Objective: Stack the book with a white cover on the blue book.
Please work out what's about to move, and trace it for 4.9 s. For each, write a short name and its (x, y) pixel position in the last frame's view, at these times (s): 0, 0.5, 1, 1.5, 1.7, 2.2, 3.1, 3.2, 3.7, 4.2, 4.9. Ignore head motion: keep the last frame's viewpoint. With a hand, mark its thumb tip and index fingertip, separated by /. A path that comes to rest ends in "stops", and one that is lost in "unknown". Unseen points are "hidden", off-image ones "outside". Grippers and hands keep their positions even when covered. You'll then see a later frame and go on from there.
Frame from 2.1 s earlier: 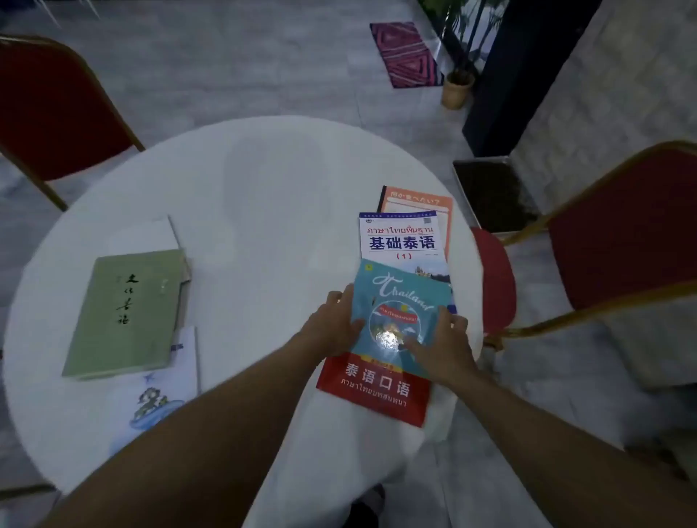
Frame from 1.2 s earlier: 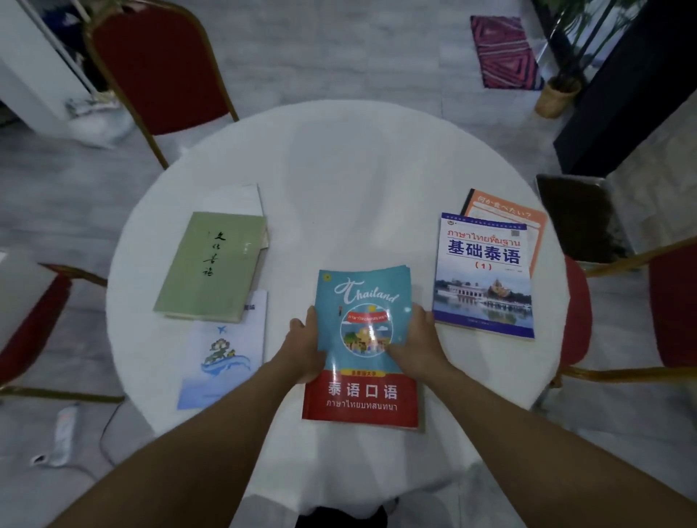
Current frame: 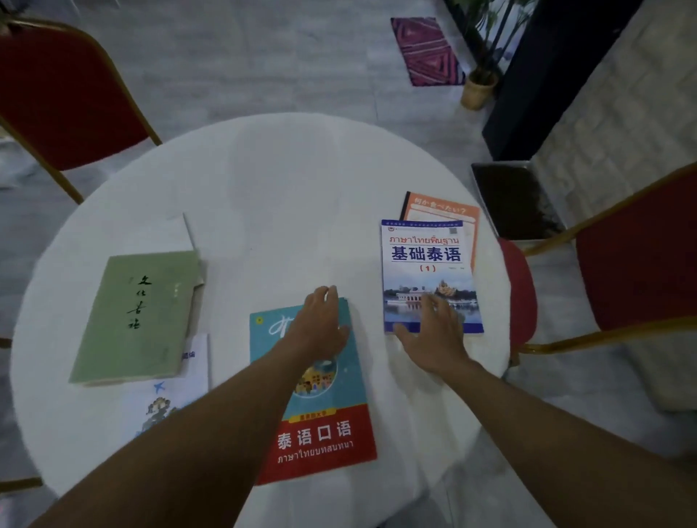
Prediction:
white and purple Thai textbook: (429, 273) (426, 274) (425, 287) (354, 332) (327, 360) (311, 379) (309, 382) stops
left hand: (349, 323)/(330, 282) (401, 300)/(384, 284) (391, 307)/(383, 282) (317, 362)/(310, 321) (300, 397)/(283, 354) (281, 401)/(259, 373) (281, 406)/(259, 374) (280, 406)/(258, 375) (281, 410)/(255, 374) (292, 333)/(275, 295) (380, 254)/(365, 227)
right hand: (394, 322)/(425, 291) (434, 310)/(469, 286) (431, 322)/(462, 295) (365, 356)/(395, 328) (341, 384)/(369, 355) (327, 412)/(354, 361) (333, 406)/(355, 364) (334, 407)/(355, 364) (333, 407)/(355, 366) (328, 339)/(367, 299) (420, 264)/(448, 253)

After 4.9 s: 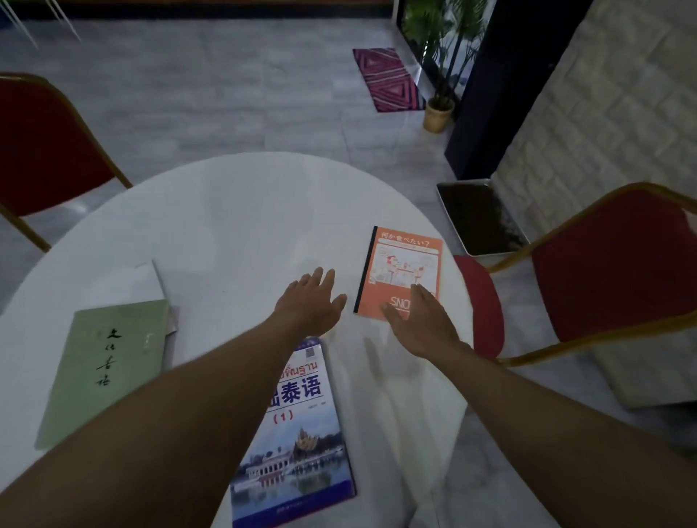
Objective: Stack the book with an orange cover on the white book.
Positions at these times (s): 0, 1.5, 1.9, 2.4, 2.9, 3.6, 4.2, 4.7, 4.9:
orange Snoopy notebook: (401, 273) (376, 284) (323, 351) (292, 415) (292, 421) (298, 418) (377, 387) stops
left hand: (346, 295)/(332, 268) (362, 292)/(348, 274) (292, 387)/(285, 344) (270, 464)/(234, 420) (263, 452)/(235, 429) (274, 447)/(246, 423) (359, 412)/(329, 387) (294, 376)/(265, 353) (231, 360)/(200, 337)
right hand: (384, 302)/(411, 287) (382, 313)/(399, 289) (343, 379)/(364, 342) (314, 442)/(330, 392) (305, 438)/(333, 396) (314, 431)/(340, 393) (396, 404)/(415, 370) (341, 366)/(369, 320) (280, 349)/(309, 303)

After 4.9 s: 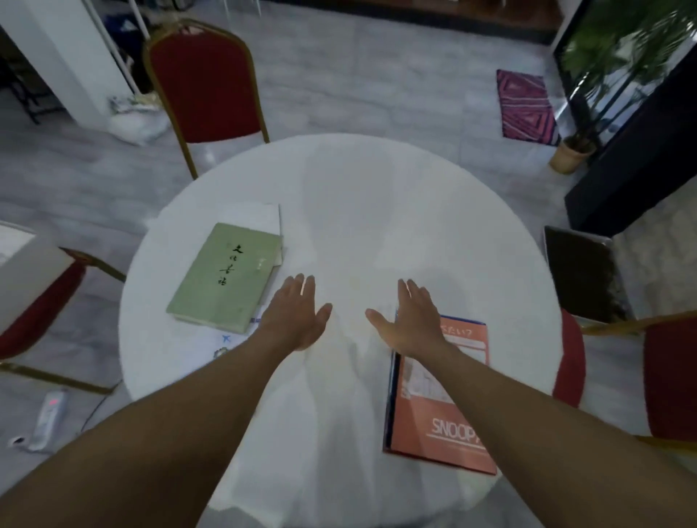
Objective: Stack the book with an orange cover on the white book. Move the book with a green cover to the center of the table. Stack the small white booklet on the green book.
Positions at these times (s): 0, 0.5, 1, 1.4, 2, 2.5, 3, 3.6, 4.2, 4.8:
thick green book: (227, 277) (227, 277) (231, 273) (259, 290) (319, 350) stops
small white booklet: (252, 224) (252, 224) (252, 224) (252, 224) (252, 224) (252, 224) (252, 224) (252, 224) (250, 236) (286, 236)
small blue cartoon booklet: (223, 357) (223, 357) (223, 357) (223, 357) (223, 357) (223, 357) (223, 357) (223, 357) (216, 341) (220, 349)
left hand: (327, 300)/(306, 272) (232, 270)/(220, 258) (204, 283)/(193, 265) (232, 297)/(220, 285) (295, 358)/(275, 344) (290, 351)/(273, 333) (255, 297)/(239, 288) (226, 310)/(202, 286) (213, 303)/(185, 288) (217, 313)/(191, 306)
right hand: (369, 307)/(403, 279) (276, 274)/(310, 254) (240, 290)/(267, 274) (270, 304)/(293, 283) (340, 366)/(366, 325) (332, 361)/(372, 322) (304, 309)/(332, 279) (253, 267)/(283, 257) (252, 264)/(281, 256) (291, 263)/(303, 245)

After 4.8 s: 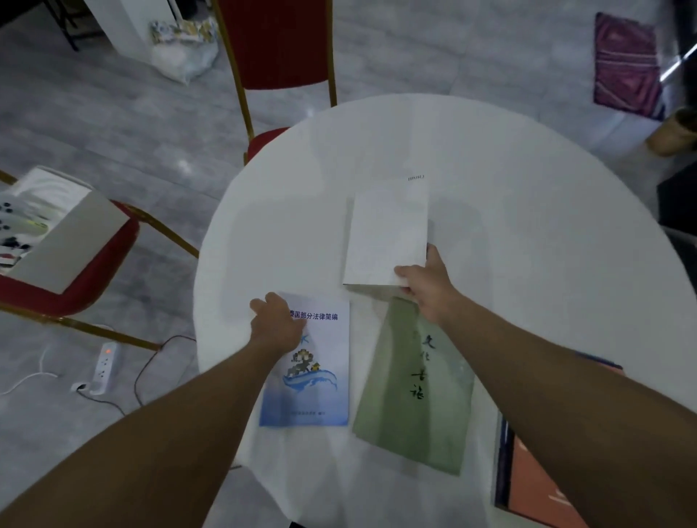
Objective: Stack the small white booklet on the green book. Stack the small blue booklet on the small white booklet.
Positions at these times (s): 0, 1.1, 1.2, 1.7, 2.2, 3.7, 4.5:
thick green book: (420, 381) (420, 381) (420, 381) (420, 381) (420, 381) (477, 339) (470, 333)
small white booklet: (388, 233) (426, 391) (429, 391) (442, 402) hidden (475, 353) (468, 346)
small blue cartoon booklet: (308, 359) (336, 428) (342, 427) (416, 405) (423, 392) (476, 369) (469, 360)
left hand: (306, 318)/(274, 304) (328, 347)/(316, 325) (333, 347)/(321, 323) (406, 337)/(401, 323) (407, 349)/(385, 318) (445, 340)/(433, 294) (426, 337)/(421, 295)
right hand: (395, 269)/(408, 246) (448, 443)/(481, 398) (450, 446)/(480, 401) (451, 399)/(440, 397) (463, 401)/(464, 387) (489, 358)/(519, 322) (482, 359)/(515, 324)

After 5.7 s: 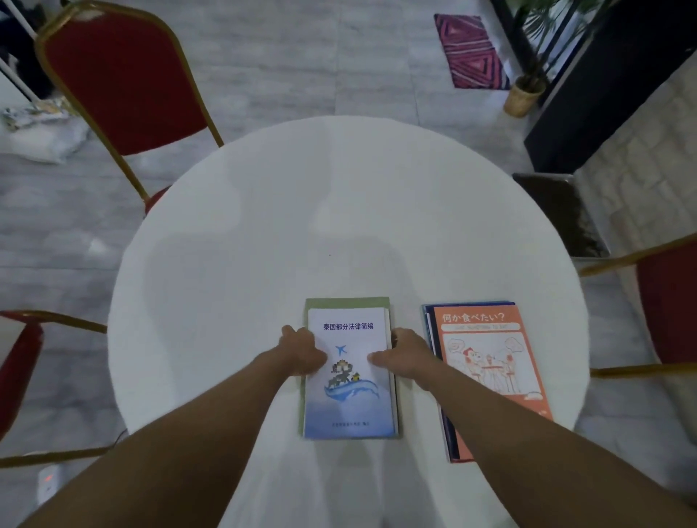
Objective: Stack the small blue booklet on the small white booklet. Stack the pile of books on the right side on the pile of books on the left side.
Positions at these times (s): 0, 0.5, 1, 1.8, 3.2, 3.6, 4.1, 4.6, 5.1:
orange Snoopy notebook: (490, 376) (490, 376) (494, 380) (514, 357) (533, 319) (505, 358) (493, 380) stops
left hand: (321, 352)/(300, 332) (407, 347)/(389, 326) (463, 364)/(434, 344) (484, 332)/(459, 307) (489, 305)/(473, 280) (461, 341)/(444, 323) (449, 362)/(428, 346) (455, 365)/(435, 353) (454, 364)/(435, 353)
right hand: (368, 359)/(382, 344) (453, 341)/(462, 317) (497, 368)/(516, 346) (516, 343)/(531, 312) (537, 322)/(553, 294) (516, 355)/(528, 333) (504, 378)/(518, 355) stops

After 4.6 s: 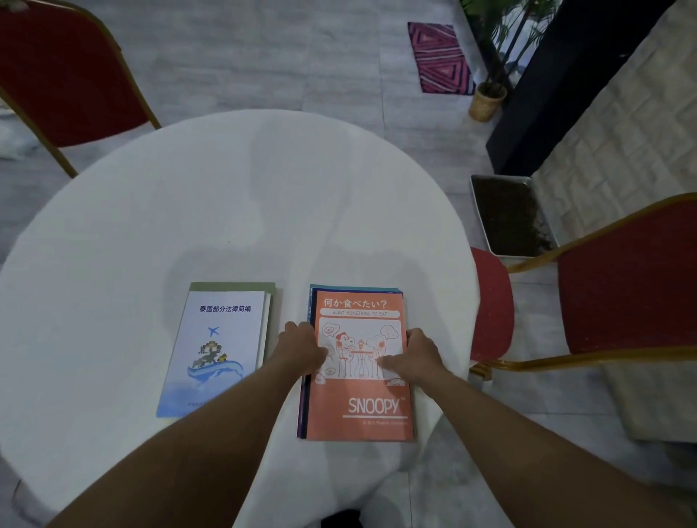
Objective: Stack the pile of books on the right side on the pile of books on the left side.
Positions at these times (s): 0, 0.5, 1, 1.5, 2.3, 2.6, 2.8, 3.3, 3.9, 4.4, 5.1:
orange Snoopy notebook: (357, 361) (356, 361) (356, 362) (358, 361) (299, 210) (269, 207) (266, 214) stops
thick green book: (220, 345) (220, 345) (220, 345) (220, 345) (220, 345) (220, 345) (220, 345) (220, 345) (222, 349) (227, 347) (254, 221)
small blue cartoon booklet: (215, 352) (215, 352) (215, 352) (215, 352) (215, 352) (215, 352) (215, 352) (215, 352) (216, 355) (222, 354) (250, 222)
left hand: (331, 348)/(318, 338) (331, 348)/(317, 337) (330, 347)/(316, 342) (326, 351)/(310, 328) (266, 195)/(259, 190) (239, 194)/(235, 189) (235, 205)/(232, 200) (227, 216)/(215, 213) (201, 315)/(181, 322) (202, 318)/(193, 320) (226, 196)/(225, 202)
right hand: (377, 360)/(399, 341) (376, 360)/(397, 342) (376, 360)/(397, 343) (375, 363)/(390, 347) (321, 204)/(332, 190) (293, 202)/(297, 190) (287, 210)/(295, 204) (285, 217)/(303, 219) (239, 319)/(266, 322) (247, 332)/(271, 312) (269, 205)/(293, 193)

